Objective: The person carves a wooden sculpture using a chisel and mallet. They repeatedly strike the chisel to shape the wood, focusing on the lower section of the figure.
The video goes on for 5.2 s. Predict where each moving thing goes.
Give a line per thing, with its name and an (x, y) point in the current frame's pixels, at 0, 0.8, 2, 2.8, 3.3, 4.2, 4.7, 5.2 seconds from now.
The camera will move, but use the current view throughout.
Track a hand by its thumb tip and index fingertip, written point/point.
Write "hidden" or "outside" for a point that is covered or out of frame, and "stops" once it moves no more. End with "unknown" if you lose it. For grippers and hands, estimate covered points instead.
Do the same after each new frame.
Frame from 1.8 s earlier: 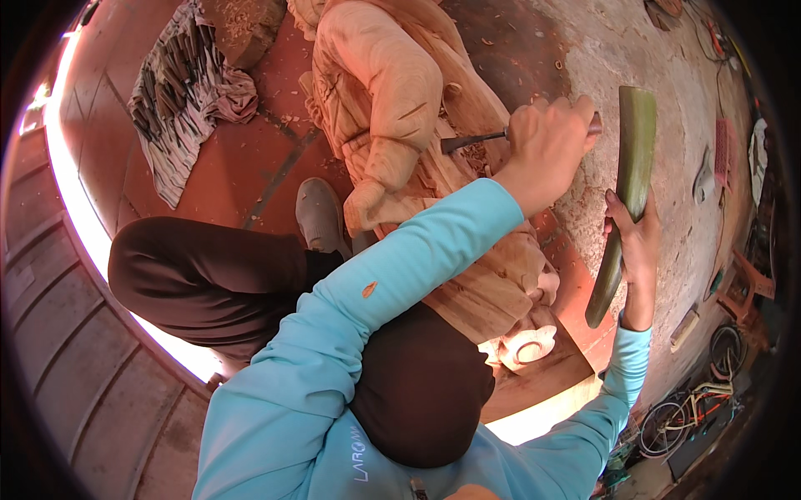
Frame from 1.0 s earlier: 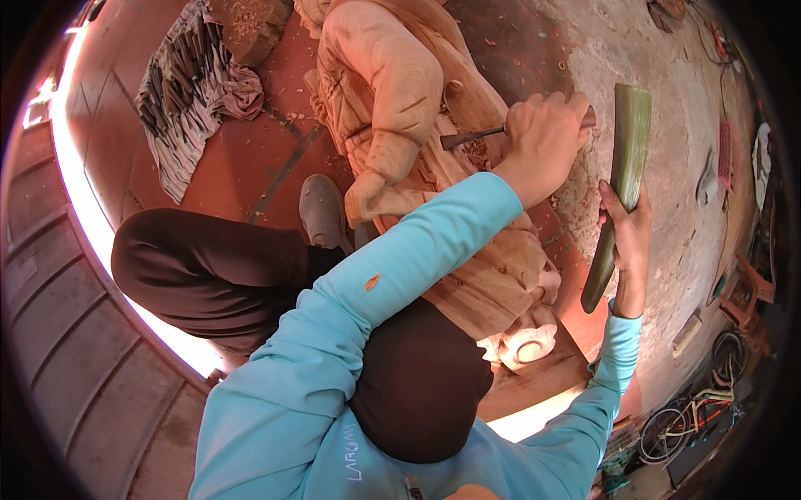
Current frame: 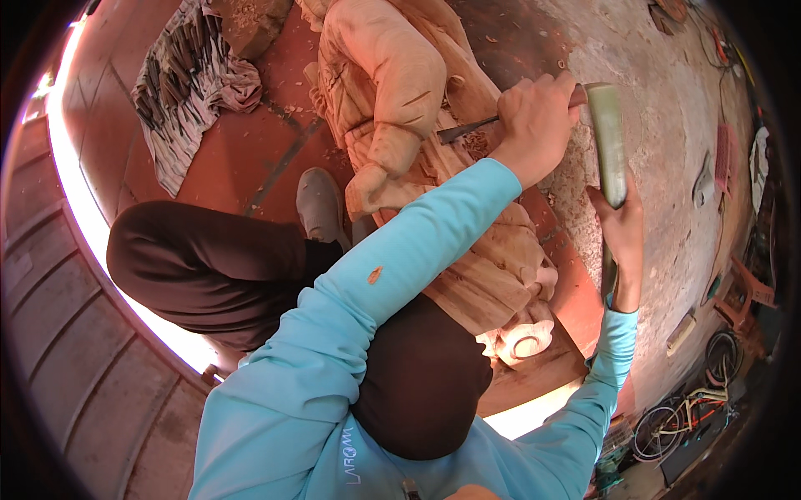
steel chisel with brown wooden handle: (511, 116) (505, 104) (505, 106) (510, 105) (506, 103) (498, 91) (501, 101) (499, 94)
green tapered club mallet: (613, 185) (616, 164) (620, 173) (618, 170) (613, 173) (606, 169) stops
left hand: (571, 109)/(565, 98) (568, 90)/(559, 76) (562, 94)/(556, 81) (572, 100)/(566, 87) (565, 103)/(558, 89) (560, 83)/(556, 70) (567, 97)/(553, 84) (557, 89)/(547, 77)
right hand: (596, 190)/(613, 158) (598, 168)/(610, 134) (600, 171)/(616, 139) (594, 167)/(610, 140) (592, 169)/(610, 141) (588, 177)/(608, 138) (589, 167)/(605, 143) (586, 170)/(606, 136)

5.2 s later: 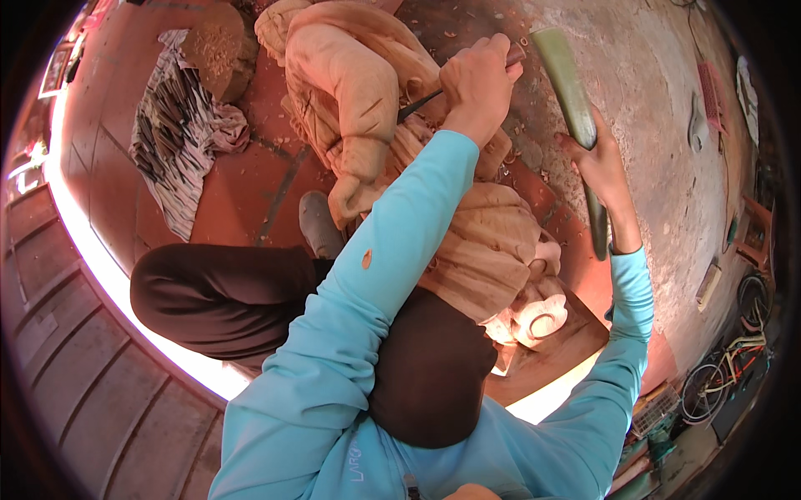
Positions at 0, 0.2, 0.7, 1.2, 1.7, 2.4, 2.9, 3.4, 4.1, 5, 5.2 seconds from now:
steel chisel with brown wooden handle: (459, 84) (453, 79) (444, 75) (435, 78) (448, 82) (468, 65) hidden hidden (446, 208) (428, 178) (430, 180)
green tapered club mallet: (583, 131) (582, 126) (573, 116) (564, 118) (565, 119) (566, 116) (567, 116) (554, 113) (546, 182) (555, 238) (581, 261)
left hand: (514, 64)/(501, 55) (510, 57)/(495, 49) (497, 52)/(484, 42) (467, 54)/(469, 43) (487, 64)/(492, 47) (519, 126)/(517, 97) (419, 198)/(407, 174) (429, 211)/(431, 166) (466, 275)/(472, 261) (446, 241)/(457, 229) (446, 238)/(459, 227)
right hand: (562, 135)/(575, 98) (564, 137)/(574, 94) (563, 129)/(568, 84) (550, 127)/(558, 86) (548, 127)/(556, 88) (549, 121)/(563, 85) (552, 127)/(567, 86) (542, 125)/(554, 85) (554, 196)/(572, 162) (569, 191)/(570, 195) (570, 195)/(578, 201)

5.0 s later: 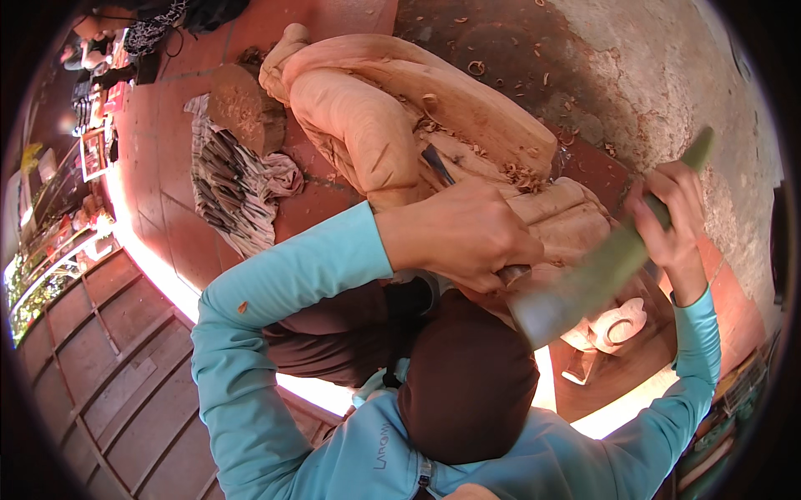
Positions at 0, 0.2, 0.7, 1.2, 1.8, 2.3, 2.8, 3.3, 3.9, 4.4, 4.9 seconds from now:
steel chisel with brown wooden handle: (469, 209) (473, 209) (469, 201) (475, 213) (476, 199) (472, 192) (477, 209) (479, 260) (347, 316) (348, 274) (362, 243)
green tapered club mallet: (619, 252) (649, 279) (635, 262) (615, 243) (624, 251) (628, 260) (611, 243) (617, 253) (640, 227) (633, 203) (561, 298)
left hand: (500, 273)/(509, 260) (501, 268)/(512, 257) (501, 260)/(512, 250) (501, 272)/(519, 256) (510, 249)/(522, 237) (512, 246)/(514, 230) (510, 271)/(523, 248) (524, 323)/(522, 307) (453, 327)/(438, 313) (395, 289)/(412, 265) (405, 262)/(428, 238)
right hand: (631, 188)/(630, 200) (633, 192)/(641, 206) (635, 184)/(646, 196) (630, 193)/(636, 184) (625, 195)/(626, 177) (626, 205)/(632, 184) (620, 194)/(639, 171) (625, 189)/(648, 169) (639, 172)/(666, 151) (614, 190)/(637, 156) (550, 270)/(554, 241)

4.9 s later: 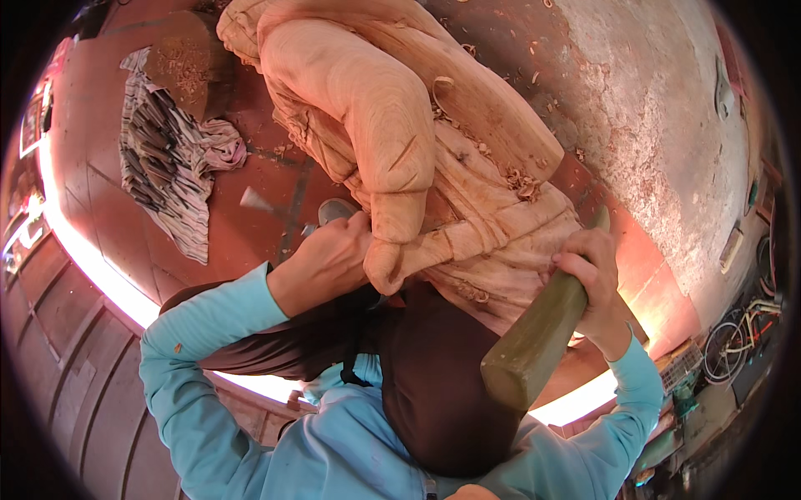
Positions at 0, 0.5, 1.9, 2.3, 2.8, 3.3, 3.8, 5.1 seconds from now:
steel chisel with brown wooden handle: (324, 235) (338, 251) (359, 252) (360, 263) (339, 249) (319, 237) (303, 226) hidden
green tapered club mallet: (554, 310) (556, 300) (560, 289) (543, 263) (489, 170) (345, 177) (272, 229) (308, 280)
left hand: (374, 257)/(401, 232) (384, 278)/(403, 265) (340, 280)/(304, 262) (355, 293)/(307, 274) (355, 281)/(320, 252) (359, 260)/(336, 229) (376, 242)/(364, 211) (321, 227)/(322, 207)
right hand: (539, 280)/(555, 257) (546, 252)/(571, 240) (554, 249)/(582, 228) (563, 256)/(581, 221) (354, 300)/(219, 270) (265, 314)/(213, 295) (235, 335)/(227, 320) (352, 274)/(242, 263)

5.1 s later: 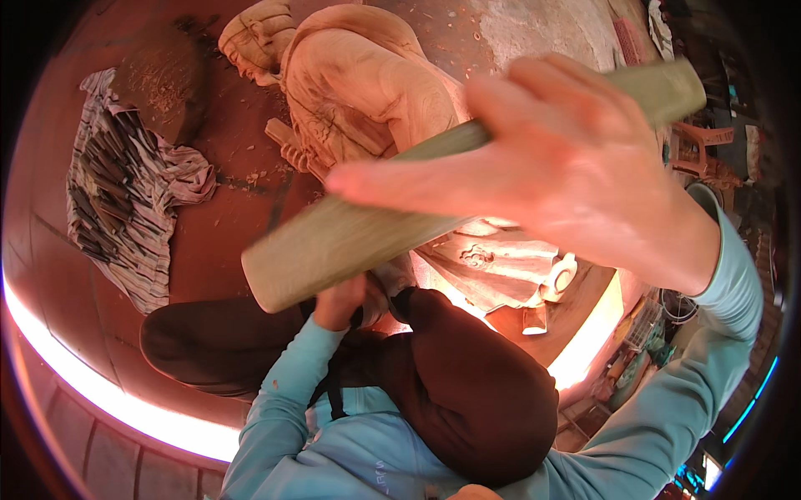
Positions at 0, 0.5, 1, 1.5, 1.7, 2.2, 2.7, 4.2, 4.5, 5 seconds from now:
steel chisel with brown wooden handle: hidden (536, 55) (530, 106) (507, 119) (484, 108) (505, 103) hidden (495, 206) (490, 210) (492, 213)
green tapered club mallet: (469, 169) (583, 110) (580, 98) (581, 97) (558, 113) (598, 112) (601, 147) (584, 207) stops
left hand: (326, 236)/(324, 217) (570, 57)/(572, 50) (566, 99)/(551, 119) (536, 116)/(528, 116) (512, 98)/(507, 104) (536, 95)/(523, 108) (586, 199)/(581, 192) (549, 219)/(544, 218) (541, 226)/(544, 221) (534, 224)/(528, 231)
right hand: (489, 167)/(397, 170) (584, 142)/(595, 84) (573, 123)/(591, 75) (593, 134)/(592, 74) (596, 146)/(588, 92) (588, 137)/(612, 88) (591, 165)/(606, 135) (578, 164)/(590, 175) (580, 165)/(595, 181) (581, 174)/(595, 186)

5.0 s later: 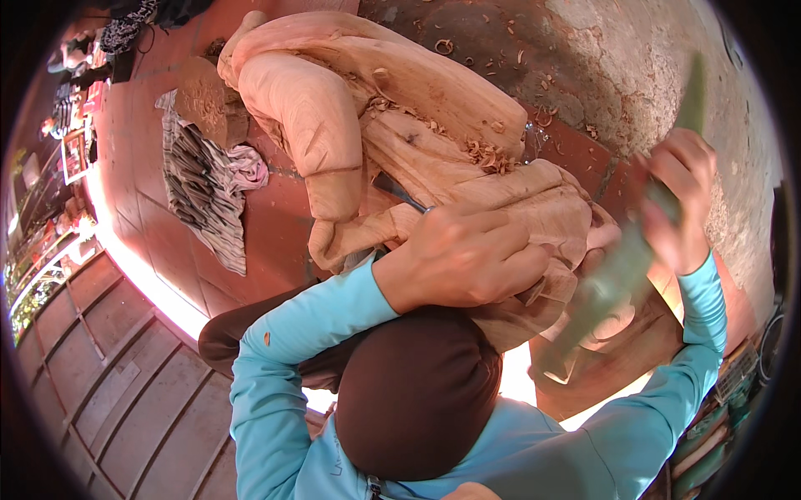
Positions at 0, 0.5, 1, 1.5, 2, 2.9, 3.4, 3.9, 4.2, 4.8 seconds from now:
steel chisel with brown wooden handle: (448, 227) (440, 231) (432, 220) (423, 215) (433, 228) (428, 226) (428, 223) (419, 214) (423, 220) (420, 212)
green tapered club mallet: (638, 237) (643, 248) (652, 265) (617, 235) (648, 269) (611, 228) (616, 234) (599, 207) (644, 260) (630, 244)
left hand: (533, 248)/(502, 263) (526, 261)/(489, 277) (520, 247)/(484, 263) (507, 242)/(474, 260) (515, 255)/(482, 274) (492, 231)/(468, 250) (477, 248)/(473, 245) (482, 229)/(470, 241) (493, 242)/(473, 255) (493, 244)/(492, 245)
right hand: (642, 169)/(642, 198) (629, 153)/(644, 191) (643, 167)/(652, 220) (638, 156)/(639, 209) (623, 162)/(651, 200) (625, 150)/(618, 167) (633, 150)/(629, 181) (614, 147)/(608, 159) (619, 163)/(637, 176) (612, 159)/(629, 175)

